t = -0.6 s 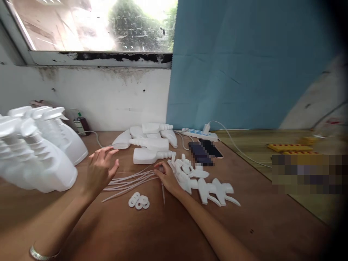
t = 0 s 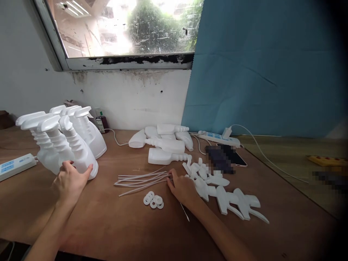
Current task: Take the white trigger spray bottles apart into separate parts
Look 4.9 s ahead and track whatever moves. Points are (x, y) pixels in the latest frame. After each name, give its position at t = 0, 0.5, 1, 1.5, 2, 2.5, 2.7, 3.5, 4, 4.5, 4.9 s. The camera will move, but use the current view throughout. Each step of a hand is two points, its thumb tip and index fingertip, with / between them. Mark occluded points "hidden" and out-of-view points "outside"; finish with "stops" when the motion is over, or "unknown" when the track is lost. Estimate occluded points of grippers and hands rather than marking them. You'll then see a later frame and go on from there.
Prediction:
white plastic bottle body: (83, 155) (110, 157) (155, 166) (150, 166) (144, 173) (144, 173) (147, 168) (149, 160) (130, 148) (154, 130) (167, 133)
white trigger spray head: (66, 123) (115, 124) (199, 169) (197, 169) (189, 167) (190, 168) (192, 169) (199, 167) (184, 228) (134, 233) (147, 228)
thin white dip tube: hidden hidden hidden hidden hidden hidden hidden hidden (171, 170) (151, 188) (163, 183)
left hand: (92, 163)/(73, 162) (113, 168)/(103, 165) (143, 174)/(144, 163) (136, 174)/(131, 158) (128, 167)/(125, 166) (128, 156)/(135, 157) (125, 158)/(133, 152) (129, 158)/(132, 156) (116, 144)/(118, 151) (141, 127)/(139, 133) (159, 130)/(156, 135)

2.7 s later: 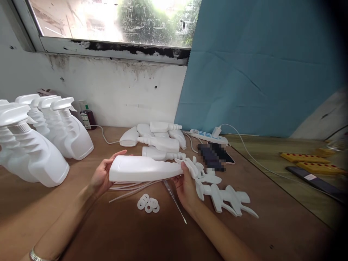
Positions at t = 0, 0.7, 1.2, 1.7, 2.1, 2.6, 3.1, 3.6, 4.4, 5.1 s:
white plastic bottle body: (140, 169) (143, 160) (121, 147) (147, 127) (160, 131) stops
white trigger spray head: (192, 170) (202, 168) (203, 252) (134, 257) (151, 247) (156, 243) (150, 201) (136, 186) (134, 187) (111, 166)
thin white dip tube: hidden hidden (170, 173) (147, 192) (160, 185) (166, 180) (181, 186) (187, 199) (182, 197) (179, 193)
left hand: (116, 159)/(126, 151) (121, 159)/(125, 156) (105, 142)/(107, 151) (134, 124)/(132, 131) (153, 127)/(150, 133) (152, 127)/(148, 133) (149, 218)/(154, 184) (143, 193)/(142, 187) (146, 195)/(147, 195) (114, 159)/(123, 163)
right hand: (182, 162)/(179, 162) (187, 163)/(183, 162) (165, 216)/(171, 214) (145, 243)/(139, 249) (143, 235)/(139, 237) (145, 222)/(139, 219) (157, 192)/(151, 184) (147, 195)/(148, 184) (147, 196)/(146, 196) (148, 200)/(139, 192)

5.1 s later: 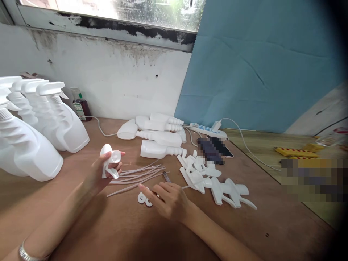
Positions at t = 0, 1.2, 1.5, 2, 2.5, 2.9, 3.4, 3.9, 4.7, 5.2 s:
clear-handled screwdriver: (167, 178) (167, 178) (167, 178) (169, 184) (172, 190) (171, 172) (162, 192) (162, 197) (170, 171) (169, 172)
white trigger spray head: (110, 159) (89, 150) (91, 151) (107, 156) (139, 172) (141, 176) (142, 176) (145, 176) (142, 181) (144, 186)
thin white dip tube: (184, 188) (127, 173) hidden hidden hidden hidden hidden hidden hidden hidden
white ring gasket: hidden hidden hidden hidden (141, 168) (143, 173) (144, 173) (146, 176) (145, 180) (146, 185)
bunch of thin white dip tubes: (136, 175) (124, 179) (120, 178) (118, 177) (114, 176) stops
left hand: (113, 152)/(123, 156) (87, 140)/(99, 141) (89, 140)/(101, 142) (107, 145)/(109, 156) (142, 161)/(149, 166) (147, 164)/(147, 175) (145, 163)/(145, 177) (145, 165)/(144, 178) (148, 168)/(145, 180) (150, 174)/(146, 185)
right hand: (151, 195)/(141, 187) (148, 182)/(136, 169) (142, 177)/(135, 176) (132, 178)/(125, 165) (163, 182)/(171, 184) (179, 174)/(177, 169) (160, 195)/(161, 199) (158, 195)/(160, 202) (173, 169)/(177, 167) (173, 168)/(176, 167)

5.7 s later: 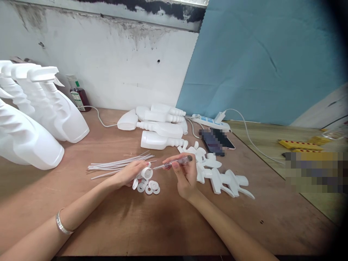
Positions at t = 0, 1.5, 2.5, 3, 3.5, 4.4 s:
clear-handled screwdriver: (171, 165) (165, 162) (165, 168) (164, 185) (161, 189) (161, 189)
white trigger spray head: (144, 175) (144, 170) (138, 163) (149, 164) (190, 164) (199, 162)
white ring gasket: (147, 173) (148, 167) (156, 190) hidden hidden hidden
left hand: (151, 163)/(147, 173) (149, 157)/(147, 168) (140, 151)/(144, 160) (148, 154)/(151, 158) (192, 155)/(185, 160) (195, 155)/(187, 161)
right hand: (175, 162)/(178, 160) (170, 154)/(170, 160) (165, 158)/(166, 160) (153, 170)/(156, 167) (154, 171)/(153, 170) (154, 173)/(154, 174)

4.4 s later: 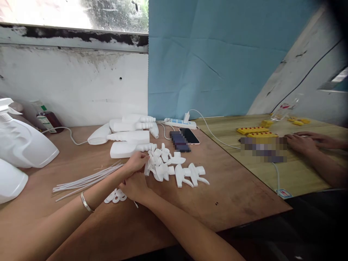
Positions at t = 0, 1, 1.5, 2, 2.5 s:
white trigger spray head: (151, 162) (130, 162) (130, 162) (130, 162) hidden
white plastic bottle body: (9, 181) (9, 181) outside outside (87, 162)
white trigger spray head: hidden outside outside outside (121, 161)
left hand: (153, 157)/(148, 164) (42, 166)/(39, 156) (2, 171)/outside (8, 171)/outside (88, 169)/(98, 163)
right hand: (121, 181)/(123, 182) (119, 177)/(114, 172) (120, 176)/(117, 172) (124, 174)/(126, 165) (117, 174)/(122, 166)

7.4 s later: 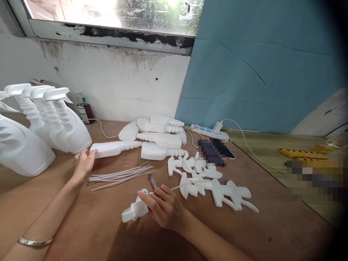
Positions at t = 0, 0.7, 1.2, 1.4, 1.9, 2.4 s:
white trigger spray head: (136, 210) (135, 191) (129, 201) (128, 203) (124, 207) (124, 213)
thin white dip tube: (179, 186) (186, 191) (177, 188) (175, 188) (173, 186) (174, 182)
right hand: (147, 202)/(140, 194) (142, 196)/(145, 185) (144, 206)/(139, 193) (147, 205)/(137, 195) (145, 211)/(134, 199) (149, 210)/(132, 202)

